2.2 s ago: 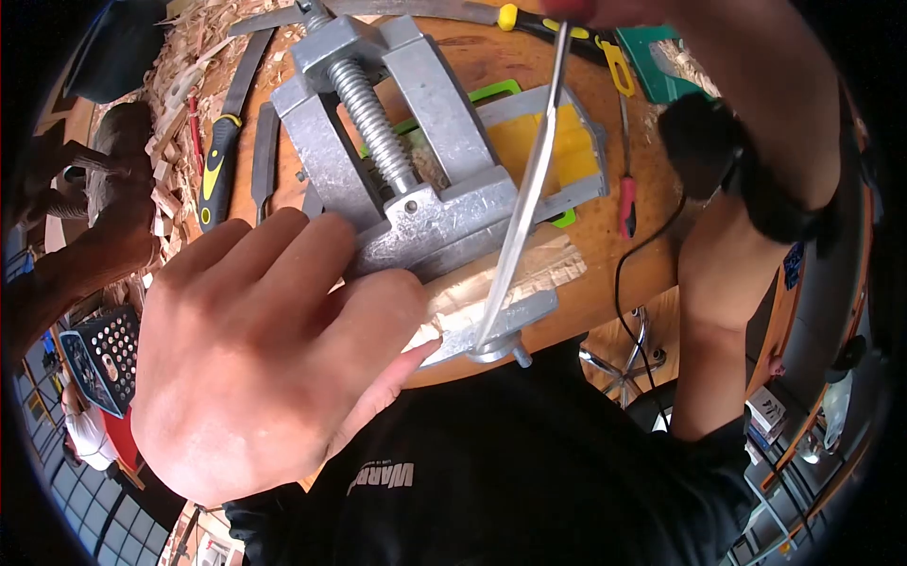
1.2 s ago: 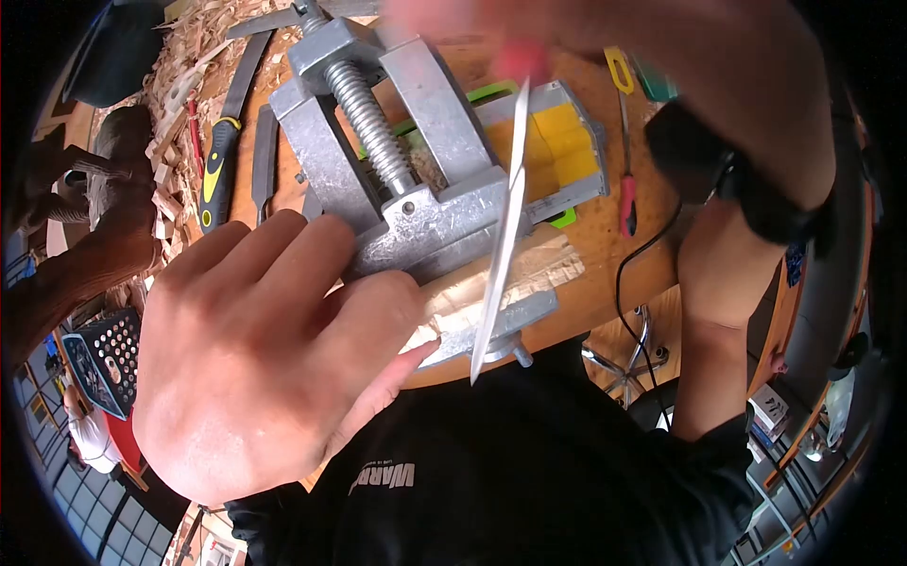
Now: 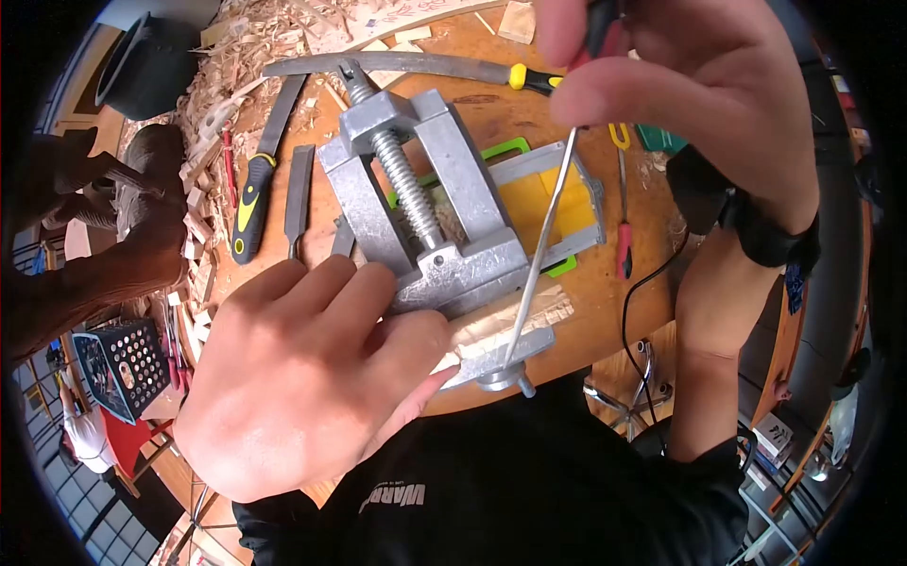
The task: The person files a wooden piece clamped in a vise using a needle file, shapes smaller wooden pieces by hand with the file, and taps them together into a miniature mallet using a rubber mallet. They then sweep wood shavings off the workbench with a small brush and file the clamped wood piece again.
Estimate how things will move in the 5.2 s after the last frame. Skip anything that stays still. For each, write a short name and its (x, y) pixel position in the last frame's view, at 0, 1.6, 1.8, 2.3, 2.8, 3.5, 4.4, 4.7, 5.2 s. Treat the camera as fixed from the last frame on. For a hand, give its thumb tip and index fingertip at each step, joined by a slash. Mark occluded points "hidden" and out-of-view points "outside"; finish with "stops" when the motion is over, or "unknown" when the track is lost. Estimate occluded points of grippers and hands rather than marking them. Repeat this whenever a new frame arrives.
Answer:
red-handled needle file: (558, 191) (529, 268) (554, 220) (531, 206) (538, 228) (560, 243) (525, 250) (551, 220) (549, 216)
right hand: (487, 111)/(488, 62) (490, 100)/(500, 84) (353, 235)/(376, 196) (285, 332)/(303, 294) (342, 235)/(364, 200) (356, 244)/(373, 208) (302, 317)/(316, 278) (311, 314)/(322, 275) (394, 216)/(405, 180)

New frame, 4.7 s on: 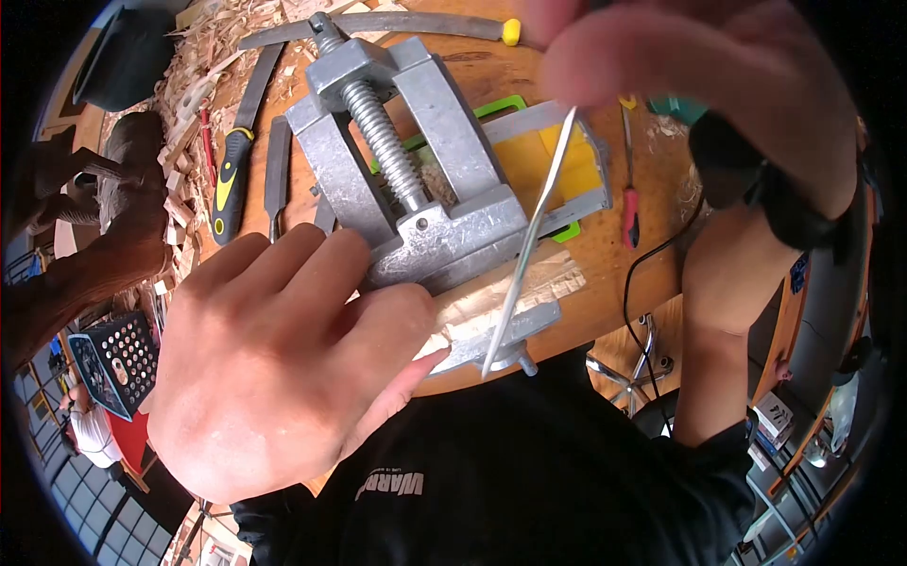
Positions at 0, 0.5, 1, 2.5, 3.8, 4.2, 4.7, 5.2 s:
red-handled needle file: (553, 177) (550, 172) (531, 194) (542, 169) (571, 165) (547, 160) (558, 150) (642, 13)
left hand: (425, 357)/(354, 334) (423, 361)/(348, 337) (422, 363)/(348, 338) (426, 358)/(349, 338) (424, 362)/(349, 338) (425, 357)/(352, 336) (426, 356)/(354, 336) (441, 395)/(345, 337)
right hand: (279, 295)/(290, 250) (367, 177)/(379, 136) (363, 164)/(376, 123) (258, 215)/(263, 147) (521, 77)/(520, 31) (553, 65)/(550, 17) (233, 295)/(205, 229) unknown

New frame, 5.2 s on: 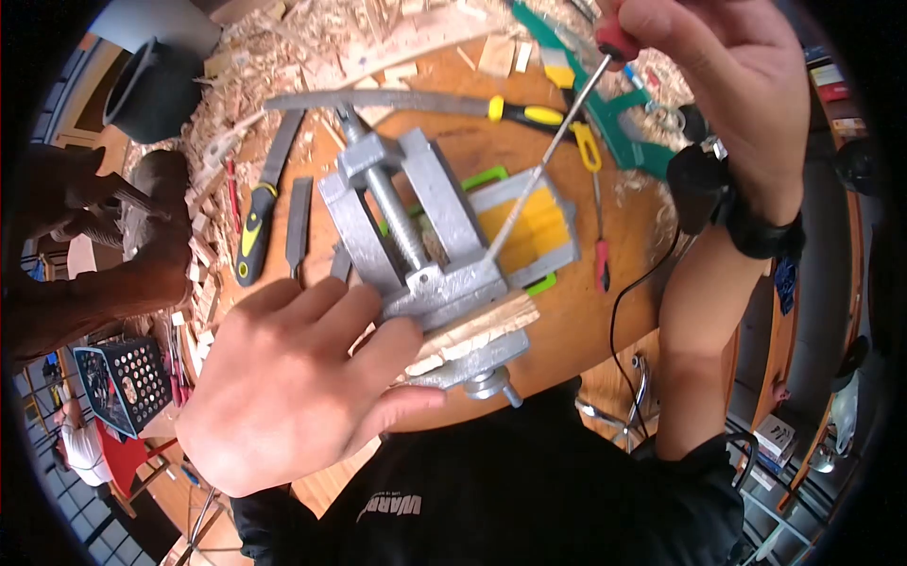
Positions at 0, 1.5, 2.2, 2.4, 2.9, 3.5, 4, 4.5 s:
red-handled needle file: (570, 120) hidden (671, 267) (671, 264) hidden hidden hidden (678, 262)
red pen: (234, 194) (234, 194) (234, 194) (234, 194) (226, 169) (235, 181) stops
left hand: (436, 406)/(364, 360) (86, 416)/(43, 285) (213, 321)/(195, 328) (221, 280)/(210, 280) (228, 200)/(225, 207) (185, 309)/(172, 310) (184, 367)/(168, 355) (177, 370)/(164, 364)
right hand: (617, 22)/outside (755, 122)/(737, 70) (661, 283)/(651, 274) (661, 286)/(652, 274) (654, 274)/(639, 284) (642, 280)/(634, 314) (642, 279)/(635, 309) (668, 280)/(651, 273)

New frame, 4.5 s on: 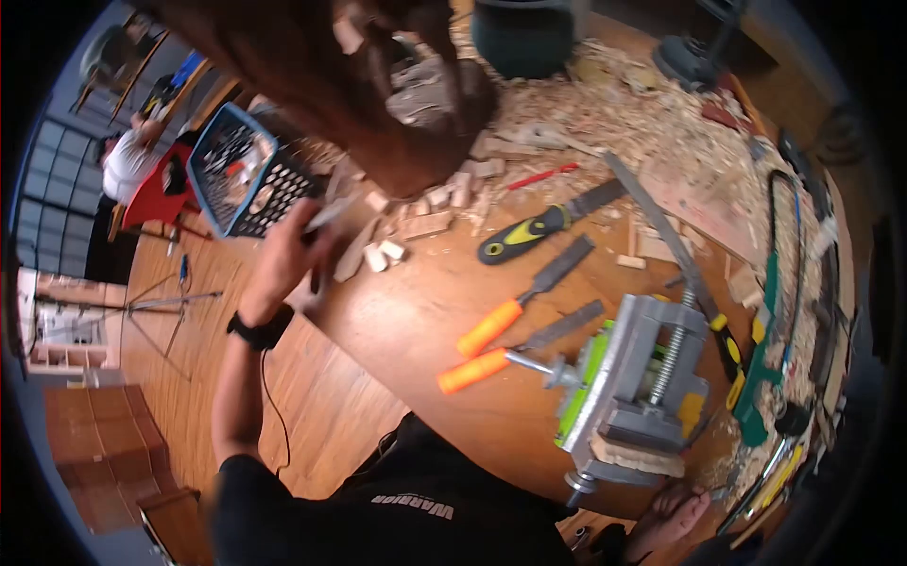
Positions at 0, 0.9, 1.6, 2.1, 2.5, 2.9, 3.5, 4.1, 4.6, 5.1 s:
red-handled needle file: (713, 494) hidden (873, 329) hidden (869, 336) (871, 286) (861, 244) hidden hidden hidden
bunch of red-handled needle files: (315, 229) (450, 296) (767, 271) (758, 270) (752, 277) (754, 279) (739, 257) (762, 245) (739, 196) (726, 200)
red-handled needle file: hidden (468, 262) (800, 246) (798, 260) (793, 270) (792, 275) (785, 262) (812, 274) (797, 257) (820, 229)
left hand: (325, 234)/(318, 217) (494, 321)/(519, 297) (813, 306)/(811, 286) (801, 325)/(801, 321) (797, 316)/(796, 312) (793, 320)/(803, 307) (772, 303)/(762, 271) (811, 246)/(788, 270) (795, 207)/(783, 209) (780, 261)/(775, 234)
right hand: (699, 499)/(694, 488) (747, 503)/(740, 485) (835, 375)/(823, 344) (827, 367)/(832, 328) (822, 362)/(833, 324) (813, 312)/(829, 280) (813, 268)/(809, 266) (836, 273)/(822, 257) (845, 246)/(833, 225) unknown

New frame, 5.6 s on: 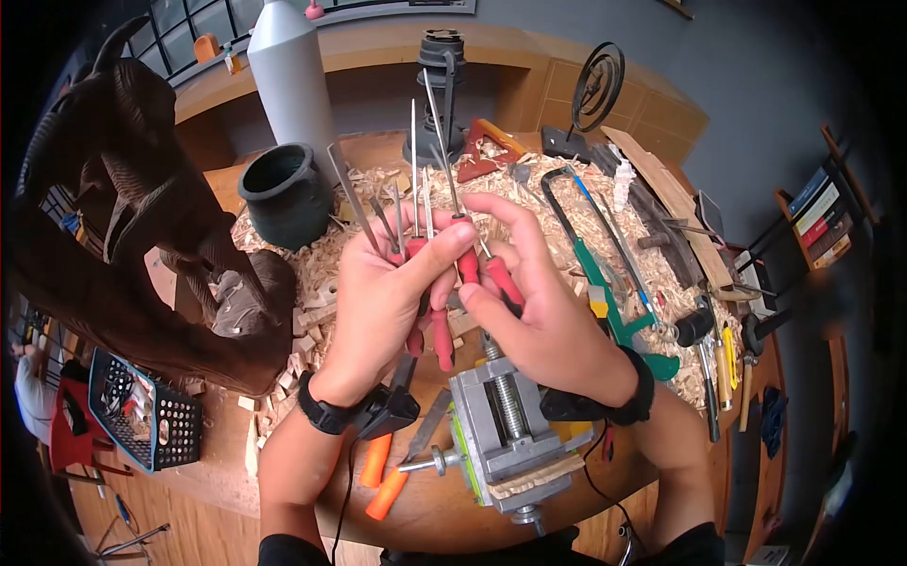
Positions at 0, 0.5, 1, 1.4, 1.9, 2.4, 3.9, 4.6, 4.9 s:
red-handled needle file: (471, 226) (479, 177) (371, 204) (411, 250) (437, 260) (402, 257) hidden hidden hidden
bunch of red-handled needle files: (411, 255) (398, 253) (345, 242) (396, 254) (420, 273) (398, 286) (443, 306) (475, 320) (475, 320)
red-handled needle file: (453, 198) (529, 154) (483, 180) (640, 297) (632, 330) (624, 335) (630, 340) (520, 285) (465, 222)
left hand: (462, 226)/(456, 227) (434, 202)/(455, 234) (364, 170)/(387, 206) (429, 235)/(413, 263) (451, 247)/(443, 281) (412, 236)/(411, 275) (431, 304)/(439, 282) (520, 285)/(536, 304) (453, 248)/(464, 253)
right hand: (467, 284)/(471, 209) (486, 210)/(472, 201) (502, 208)/(492, 246) (656, 329)/(636, 299) (659, 353)/(643, 331) (652, 359)/(635, 339) (661, 356)/(646, 337) (566, 392)/(600, 308) (617, 359)/(633, 345)

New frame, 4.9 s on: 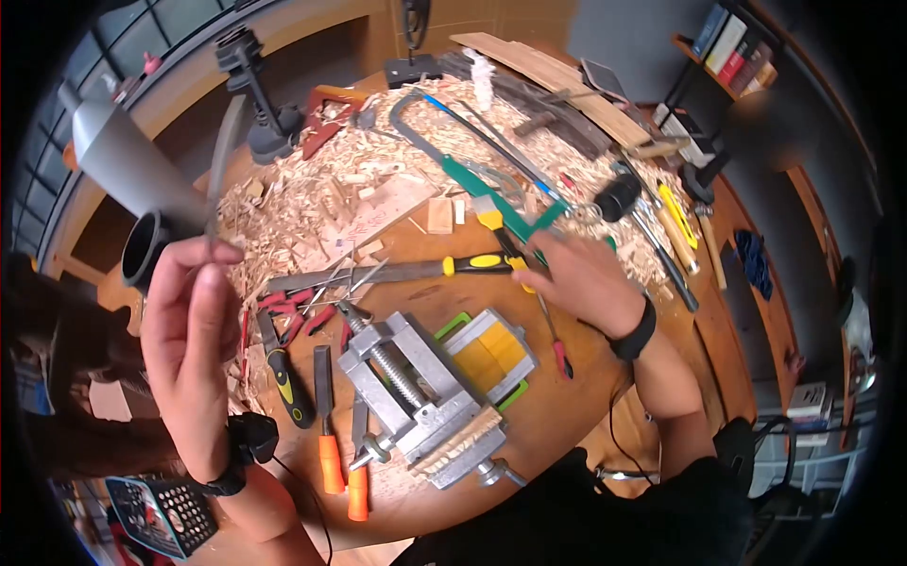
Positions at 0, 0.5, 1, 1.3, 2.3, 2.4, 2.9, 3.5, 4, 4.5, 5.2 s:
red-handled needle file: (211, 233) (263, 250) (270, 249) (286, 247) (288, 255) (289, 256) (291, 255) (293, 256) (291, 255) (284, 250) (281, 244)
yellow and black brush: (503, 241) (527, 209) (500, 156) (488, 214) (447, 240) (441, 233) (438, 291) (476, 154) (447, 279) (506, 171) (469, 191)
left hand: (207, 266)/(230, 260) (250, 277)/(266, 243) (253, 271)/(276, 248) (272, 267)/(287, 229) (278, 276)/(293, 242) (275, 273)/(293, 243) (283, 285)/(294, 244) (282, 287)/(295, 245) (281, 286)/(295, 248) (276, 278)/(275, 239) (278, 272)/(275, 233)
right hand: (525, 269)/(539, 246) (565, 185)/(551, 184) (594, 157)/(586, 123) (586, 243)/(607, 168) (525, 316)/(507, 291) (525, 303)/(502, 272) (534, 339)/(531, 323) (543, 328)/(539, 278) (533, 375)/(534, 350) (608, 293)/(620, 224) (548, 305)/(556, 266)

